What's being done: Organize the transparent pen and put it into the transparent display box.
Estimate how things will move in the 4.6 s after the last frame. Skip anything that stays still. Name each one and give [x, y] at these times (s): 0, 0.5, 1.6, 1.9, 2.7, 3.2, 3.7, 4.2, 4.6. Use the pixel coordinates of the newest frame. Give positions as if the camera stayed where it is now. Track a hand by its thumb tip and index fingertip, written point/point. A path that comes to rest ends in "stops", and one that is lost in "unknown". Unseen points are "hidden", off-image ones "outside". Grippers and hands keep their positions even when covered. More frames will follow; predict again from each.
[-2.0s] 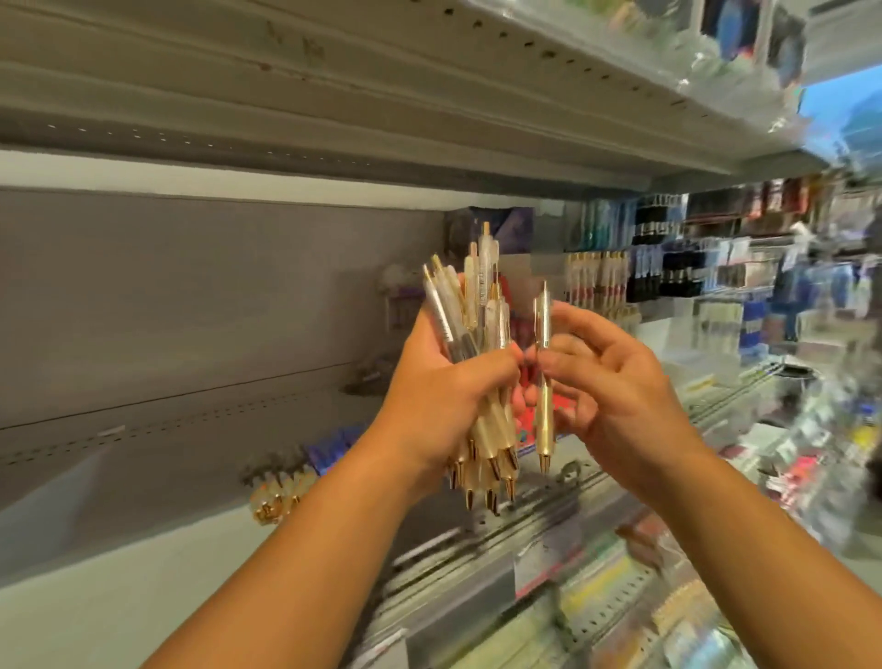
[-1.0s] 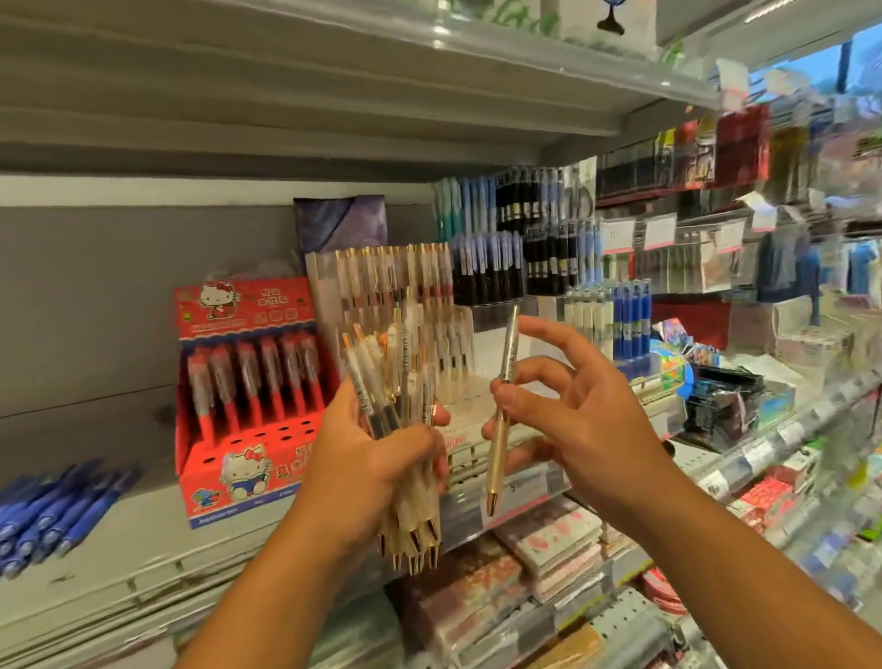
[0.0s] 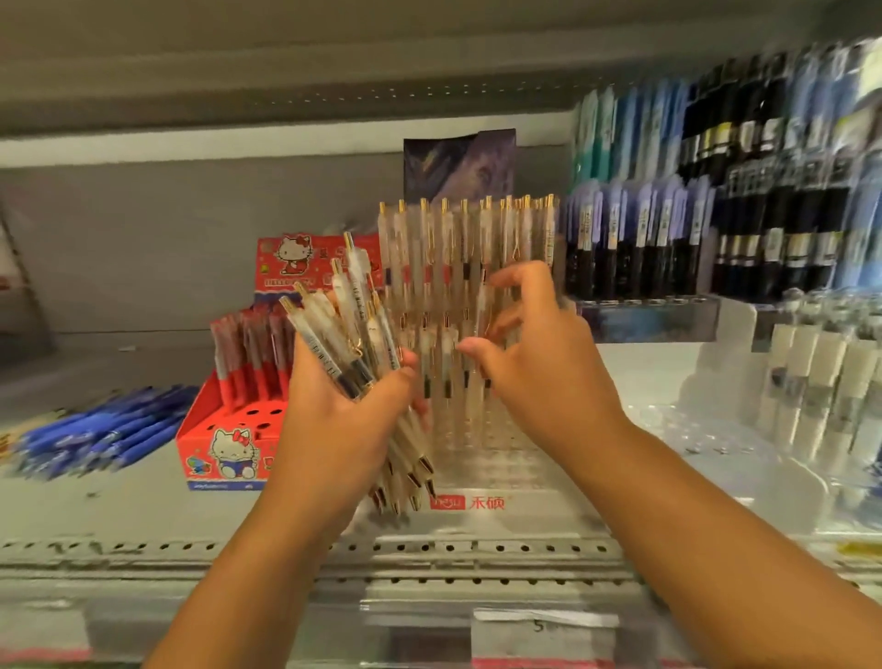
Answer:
bunch of transparent pens: [368, 379] [385, 393] [385, 380] [384, 380] [388, 384] [392, 387] [400, 389] [383, 380] [392, 381]
transparent gold-tipped pen: [480, 352] [466, 370] hidden hidden hidden hidden hidden hidden hidden
transparent gold-tipped pen: hidden hidden [509, 339] [506, 345] [487, 381] hidden hidden hidden hidden
transparent gold-tipped pen: hidden hidden hidden hidden hidden hidden [429, 387] [487, 370] [530, 347]
left hand: [416, 358]/[390, 312] [431, 369]/[403, 312] [429, 370]/[401, 308] [430, 371]/[401, 305] [431, 372]/[404, 306] [450, 381]/[417, 303] [445, 373]/[419, 304] [416, 363]/[399, 309] [423, 367]/[407, 303]
right hand: [458, 335]/[488, 281] [457, 375]/[472, 329] [518, 286]/[533, 259] [513, 292]/[525, 263] [479, 347]/[493, 323] [409, 328]/[423, 329] [429, 346]/[429, 343] [519, 300]/[505, 287] [553, 287]/[543, 266]

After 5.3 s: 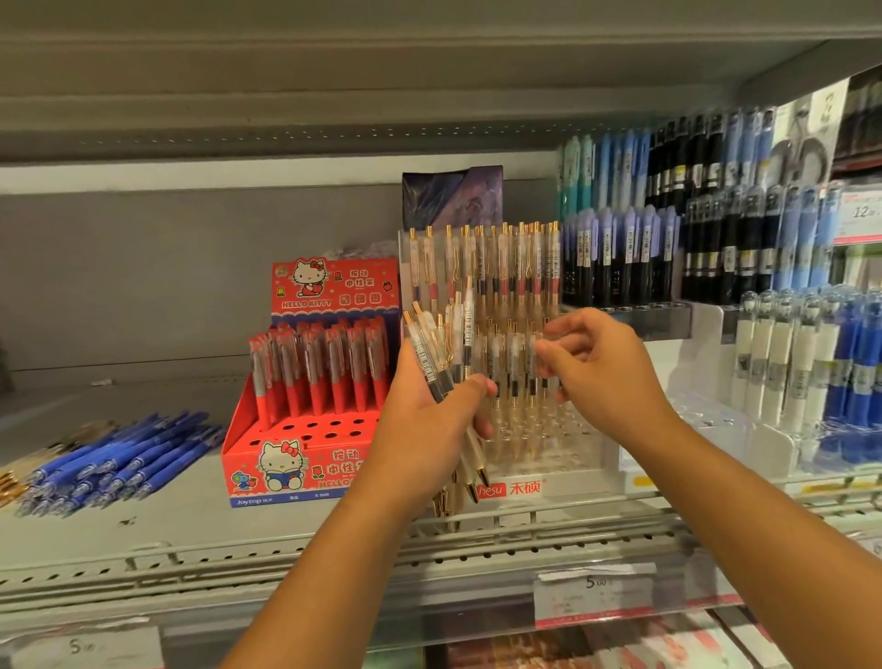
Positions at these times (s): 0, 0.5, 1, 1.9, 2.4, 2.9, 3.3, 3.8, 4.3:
transparent gold-tipped pen: hidden [480, 355] [505, 360] [560, 371] [555, 381] hidden hidden hidden hidden
transparent gold-tipped pen: hidden hidden hidden hidden hidden [481, 389] [484, 402] [565, 345] [586, 350]
left hand: [483, 378]/[466, 330] [496, 382]/[483, 320] [482, 370]/[471, 324] [493, 378]/[470, 323] [478, 413]/[483, 407] [482, 387]/[500, 353] [484, 373]/[494, 349] [479, 378]/[490, 363] [481, 379]/[487, 369]
right hand: [534, 337]/[542, 331] [491, 312]/[484, 282] [521, 309]/[522, 301] [554, 321]/[560, 306] [547, 340]/[556, 327] [490, 359]/[487, 353] [493, 363]/[490, 369] [583, 289]/[596, 276] [586, 300]/[599, 293]

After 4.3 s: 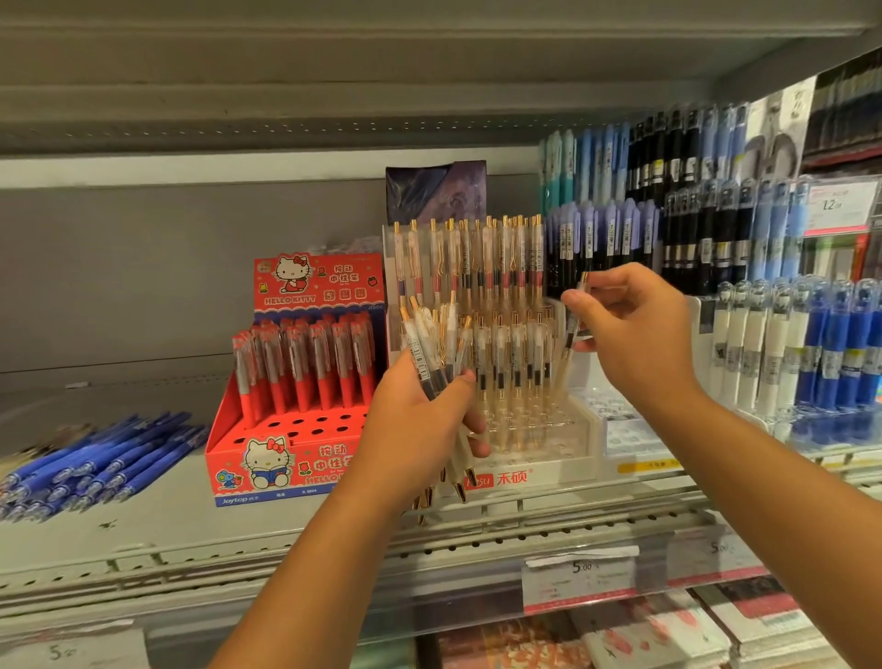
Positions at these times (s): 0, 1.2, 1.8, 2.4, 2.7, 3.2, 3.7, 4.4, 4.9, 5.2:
bunch of transparent pens: [440, 386] [429, 379] [332, 386] [336, 394] [337, 396] [343, 400] [355, 400] [344, 398] [355, 398] [361, 400]
transparent gold-tipped pen: hidden [462, 359] [463, 351] [415, 370] [409, 394] [411, 397] hidden hidden hidden hidden
transparent gold-tipped pen: hidden hidden hidden hidden hidden hidden [393, 389] [452, 340] [426, 391] [427, 391]
left hand: [467, 371]/[472, 361] [458, 356]/[466, 322] [362, 356]/[356, 329] [361, 364]/[374, 364] [362, 364]/[377, 349] [377, 367]/[383, 354] [397, 376]/[403, 353] [375, 366]/[382, 368] [379, 360]/[398, 373] [395, 377]/[398, 370]
right hand: [569, 291]/[581, 284] [473, 328]/[457, 320] [471, 292]/[477, 276] [404, 318]/[427, 310] [395, 354]/[408, 341] [404, 357]/[407, 339] [387, 365]/[383, 353] [474, 289]/[479, 272] [421, 343]/[422, 331] [421, 346]/[421, 335]

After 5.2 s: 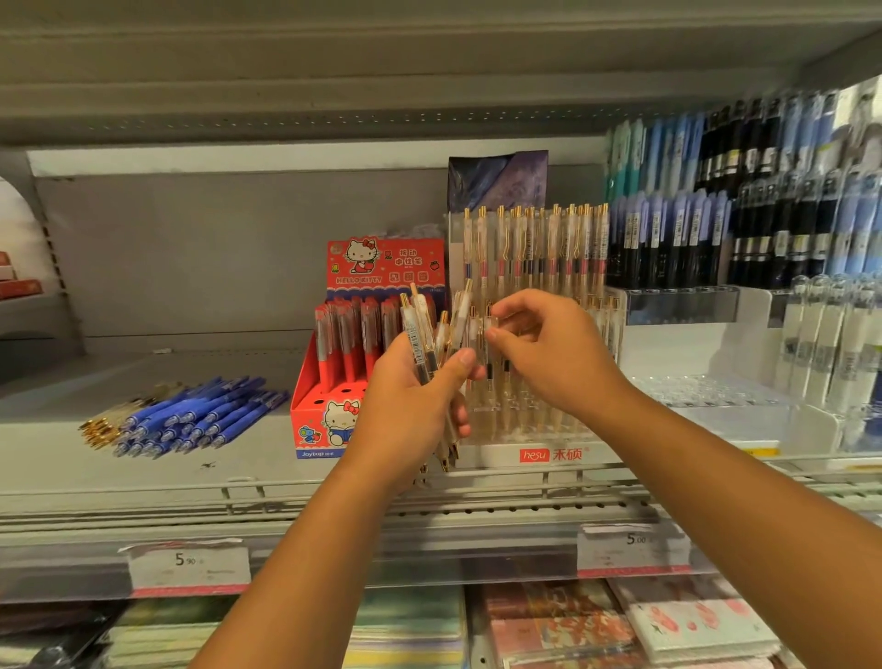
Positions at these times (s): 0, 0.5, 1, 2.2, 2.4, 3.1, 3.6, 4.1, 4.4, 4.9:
transparent gold-tipped pen: hidden [466, 344] [491, 350] [509, 367] [509, 367] hidden hidden hidden hidden hidden
transparent gold-tipped pen: hidden hidden hidden hidden hidden [470, 367] [489, 364] [555, 316] [550, 323] [526, 366]
left hand: [467, 350]/[468, 345] [479, 359]/[477, 336] [458, 343]/[465, 339] [462, 344]/[470, 337] [461, 345]/[469, 343] [479, 354]/[492, 345] [468, 349]/[478, 339] [457, 349]/[467, 339] [467, 342]/[472, 347] [462, 346]/[474, 355]
right hand: [488, 325]/[488, 314] [455, 323]/[472, 314] [502, 303]/[502, 286] [515, 339]/[508, 305] [514, 338]/[509, 304] [476, 344]/[466, 350] [514, 322]/[500, 316] [590, 264]/[580, 253] [579, 269]/[570, 255] [530, 311]/[523, 304]

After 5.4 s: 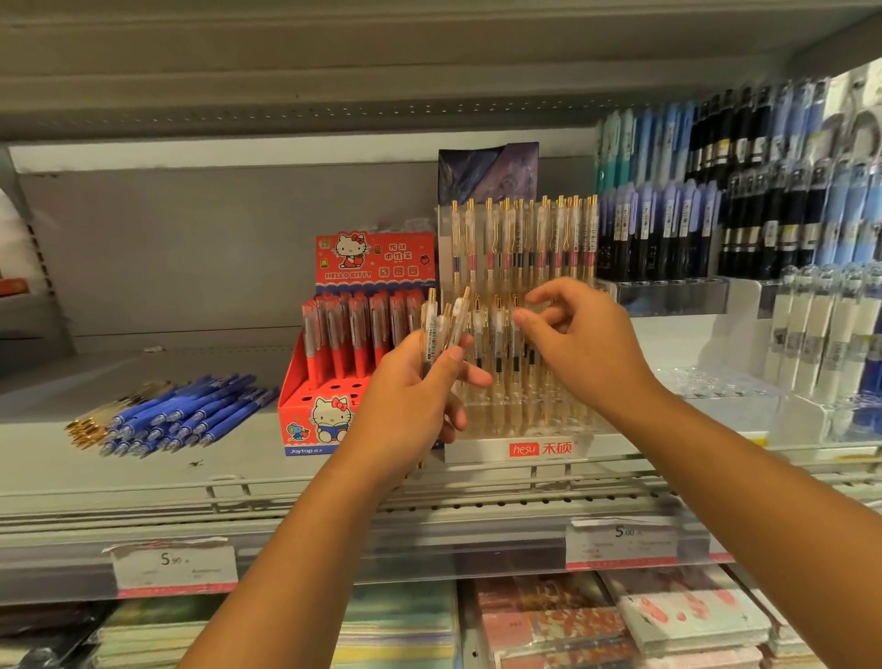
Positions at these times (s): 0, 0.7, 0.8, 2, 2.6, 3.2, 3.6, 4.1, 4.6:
transparent gold-tipped pen: hidden [470, 361] [469, 375] [533, 361] hidden hidden hidden hidden hidden
transparent gold-tipped pen: hidden hidden hidden hidden [462, 359] [480, 362] [558, 315] [558, 348] [556, 356]
transparent gold-tipped pen: hidden hidden hidden hidden [444, 359] [431, 357] [437, 358] [446, 371] [462, 375]
left hand: [457, 342]/[472, 336] [475, 355]/[490, 352] [464, 347]/[484, 343] [450, 342]/[467, 348] [475, 357]/[480, 339] [448, 341]/[472, 344] [448, 340]/[460, 336] [452, 343]/[463, 361] [466, 351]/[471, 332]
right hand: [517, 307]/[522, 297] [475, 310]/[465, 312] [484, 312]/[474, 303] [526, 313]/[525, 296] [509, 306]/[513, 299] [507, 309]/[516, 288] [582, 261]/[585, 242] [563, 301]/[558, 284] [554, 309]/[552, 290]

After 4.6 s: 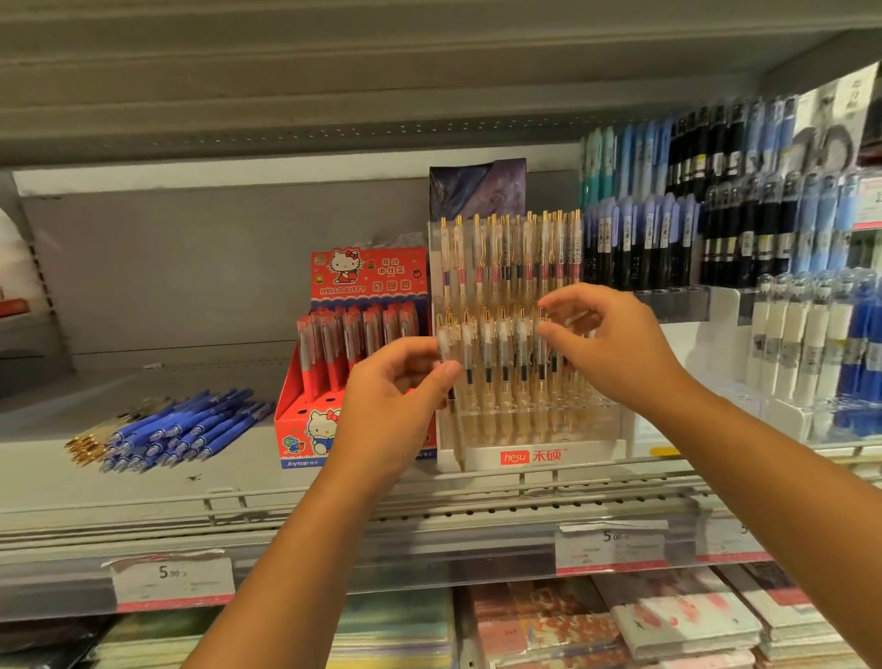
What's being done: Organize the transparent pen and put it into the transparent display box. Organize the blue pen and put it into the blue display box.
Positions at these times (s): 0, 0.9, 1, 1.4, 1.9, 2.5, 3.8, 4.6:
transparent gold-tipped pen: [451, 386] [583, 316] [582, 325] [573, 360] hidden hidden hidden hidden
left hand: [455, 362]/[458, 344] [547, 352]/[527, 278] [544, 373]/[524, 290] [537, 375]/[519, 292] [531, 350]/[514, 265] [222, 470]/[211, 405] [149, 424]/[113, 435] [131, 419]/[99, 431]
right hand: [539, 320]/[537, 302] [565, 314]/[593, 246] [563, 321]/[589, 255] [545, 368]/[552, 309] [557, 374]/[574, 302] [328, 445]/[321, 375] [137, 412]/[135, 422] [140, 420]/[143, 424]

